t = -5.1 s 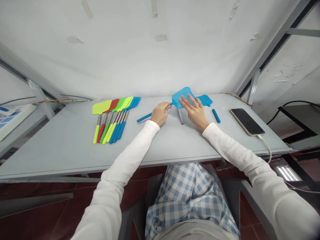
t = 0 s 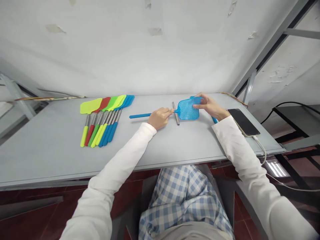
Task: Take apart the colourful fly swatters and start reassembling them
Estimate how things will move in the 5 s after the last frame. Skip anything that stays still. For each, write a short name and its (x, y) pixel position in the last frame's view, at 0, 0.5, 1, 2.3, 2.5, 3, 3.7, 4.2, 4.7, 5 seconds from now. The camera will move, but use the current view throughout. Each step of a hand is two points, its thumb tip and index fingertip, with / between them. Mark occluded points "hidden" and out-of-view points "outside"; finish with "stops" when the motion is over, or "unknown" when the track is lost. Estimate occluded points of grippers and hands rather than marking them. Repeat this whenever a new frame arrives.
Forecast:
blue mesh swatter head: (189, 110) (189, 108) (191, 109) (187, 107) (192, 102) (206, 89) (189, 85) (187, 96) (199, 96) (199, 96)
telescopic metal rod: (165, 113) (164, 112) (165, 112) (170, 113) (169, 117) (178, 115) (173, 128) (167, 122) (166, 111) (169, 99)
blue handle grip: (139, 116) (139, 116) (139, 116) (142, 122) (139, 123) (147, 137) (161, 161) (166, 154) (177, 138) (177, 130)
left hand: (168, 113)/(174, 111) (168, 112)/(172, 110) (168, 113)/(173, 111) (177, 113)/(175, 112) (176, 119)/(173, 119) (173, 118)/(170, 126) (185, 106)/(181, 113) (168, 98)/(166, 105) (158, 92)/(159, 101) (167, 88)/(171, 88)
right hand: (193, 106)/(193, 103) (193, 100)/(189, 105) (196, 97)/(192, 102) (183, 111)/(179, 111) (178, 117)/(180, 118) (189, 107)/(189, 107) (190, 93)/(184, 93) (192, 100)/(186, 101) (191, 104)/(186, 104) (171, 111)/(174, 112)

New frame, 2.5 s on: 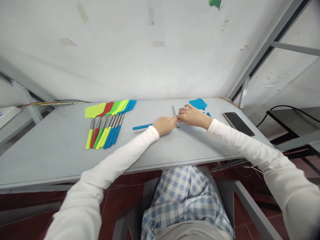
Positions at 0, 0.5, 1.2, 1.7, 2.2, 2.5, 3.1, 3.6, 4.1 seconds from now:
blue mesh swatter head: (190, 108) (200, 99) (188, 94) (187, 102) (196, 103) stops
telescopic metal rod: (170, 121) (178, 119) (173, 131) (168, 126) (166, 116) (170, 105) (183, 110) stops
blue handle grip: (142, 127) (149, 139) (163, 162) (167, 156) (177, 141) (178, 132) (163, 116) (159, 115) (167, 117)
left hand: (176, 123)/(173, 123) (173, 122)/(171, 129) (184, 110)/(181, 117) (169, 104)/(167, 110) (160, 98)/(161, 106) (167, 94)/(171, 95) (166, 118)/(170, 113) (162, 119)/(165, 115) (171, 117)/(170, 116)
right hand: (178, 121)/(180, 122) (188, 111)/(188, 112) (189, 99)/(183, 99) (191, 105)/(186, 106) (190, 109)/(185, 109) (172, 115)/(174, 117) (206, 92)/(194, 96) (190, 101)/(188, 104) (190, 97)/(184, 102)

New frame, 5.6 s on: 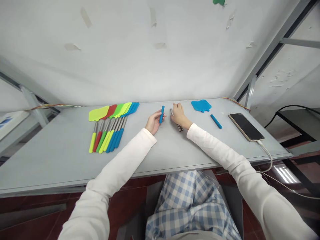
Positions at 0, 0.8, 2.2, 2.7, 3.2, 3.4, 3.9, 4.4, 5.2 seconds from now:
telescopic metal rod: (178, 125) (176, 120) (176, 117) (176, 117) (177, 120) stops
blue handle grip: (162, 114) (204, 113) (211, 119) stops
blue mesh swatter head: (133, 107) (133, 107) (133, 107) (135, 108) (172, 103) (183, 109) (195, 111) (193, 115) (194, 113)
telescopic metal rod: (122, 123) (122, 123) hidden (124, 123) (159, 114) (170, 116) (169, 119) (168, 124) (169, 123)
blue handle grip: (114, 141) (114, 141) hidden hidden hidden hidden (150, 125) (147, 129) (147, 128)
left hand: (162, 114)/(163, 110) (174, 123)/(177, 117) (132, 118)/(132, 115) (131, 118)/(129, 116) (160, 116)/(160, 112) (171, 118)/(170, 115) (176, 119)/(176, 116) (177, 122)/(178, 122) (177, 121)/(177, 122)
right hand: (173, 115)/(172, 106) (198, 105)/(200, 106) (176, 124)/(176, 119) (177, 124)/(176, 119) (178, 120)/(178, 108) (181, 117)/(174, 107) (180, 118)/(177, 115) (179, 121)/(177, 118) (180, 120)/(179, 118)

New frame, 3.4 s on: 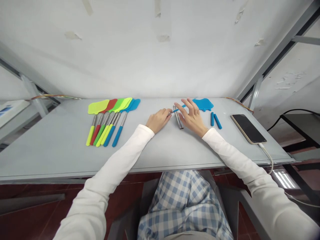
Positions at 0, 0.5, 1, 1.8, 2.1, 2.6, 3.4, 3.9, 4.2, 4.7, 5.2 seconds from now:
blue mesh swatter head: (183, 107) (196, 109) (194, 114) (194, 111) (196, 104) (193, 115) (199, 113) (228, 105) (201, 92) (195, 102) (192, 102)
telescopic metal rod: (170, 113) (169, 116) (168, 122) (168, 121) (169, 118) (168, 117) (162, 122) (160, 119) (168, 92) (168, 93) (183, 111)
blue handle grip: hidden (149, 120) (145, 125) (145, 124) (148, 128) (145, 118) (135, 124) (131, 127) (154, 123) (163, 124) (170, 134)
left hand: (171, 116)/(171, 113) (176, 116)/(176, 114) (177, 120)/(178, 120) (177, 119)/(177, 120) (178, 118)/(177, 117) (172, 118)/(176, 118) (182, 120)/(179, 118) (174, 113)/(170, 116) (178, 68)/(176, 84) (172, 71)/(175, 79) (189, 100)/(191, 102)
right hand: (181, 115)/(175, 105) (180, 115)/(177, 113) (179, 119)/(177, 116) (180, 118)/(179, 115) (181, 116)/(178, 115) (182, 117)/(181, 116) (183, 119)/(181, 117) (216, 97)/(216, 98) (188, 102)/(185, 101) (194, 104)/(186, 100) (189, 98)/(189, 104)

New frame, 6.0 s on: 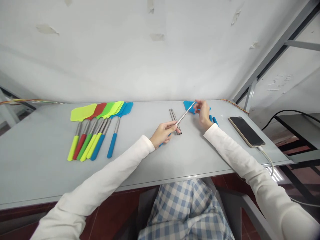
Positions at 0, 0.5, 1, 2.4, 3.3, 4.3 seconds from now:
telescopic metal rod: (185, 114) (179, 113) (151, 108) (170, 112) (195, 115) (169, 117)
blue handle grip: (167, 136) (166, 136) (170, 119) (170, 123) (179, 127) (151, 118)
left hand: (179, 126)/(181, 125) (179, 121)/(181, 118) (159, 106)/(159, 111) (172, 118)/(172, 119) (185, 128)/(179, 132) (156, 111)/(158, 109)
right hand: (199, 100)/(195, 103) (192, 100)/(186, 104) (170, 121)/(172, 126) (174, 131)/(174, 132) (191, 106)/(198, 115) (169, 114)/(167, 104)

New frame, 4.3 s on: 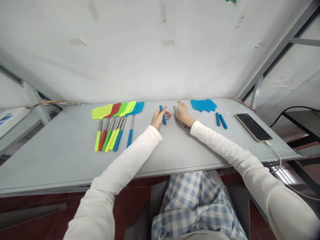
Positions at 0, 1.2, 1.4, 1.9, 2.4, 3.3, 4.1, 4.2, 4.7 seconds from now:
telescopic metal rod: (178, 115) (187, 116) stops
blue handle grip: (163, 115) (209, 114) (210, 110) (213, 115) (213, 115) (213, 115) (213, 115) (213, 115) hidden
blue fly swatter: (132, 124) (133, 119) (137, 119) (176, 120) (183, 116) (182, 114) (179, 117) (179, 115) (185, 110)
left hand: (166, 109)/(167, 107) (135, 116)/(133, 113) (142, 116)/(140, 114) (179, 118)/(181, 117) (183, 117)/(180, 116) (182, 117)/(179, 117) (182, 118)/(180, 117) (182, 116)/(179, 116) (190, 110)/(183, 111)
right hand: (177, 112)/(176, 102) (208, 114)/(208, 110) (208, 110)/(208, 108) (187, 119)/(179, 112) (192, 114)/(185, 112) (190, 114)/(187, 111) (188, 116)/(181, 113) (189, 115)/(180, 111) (196, 108)/(187, 102)

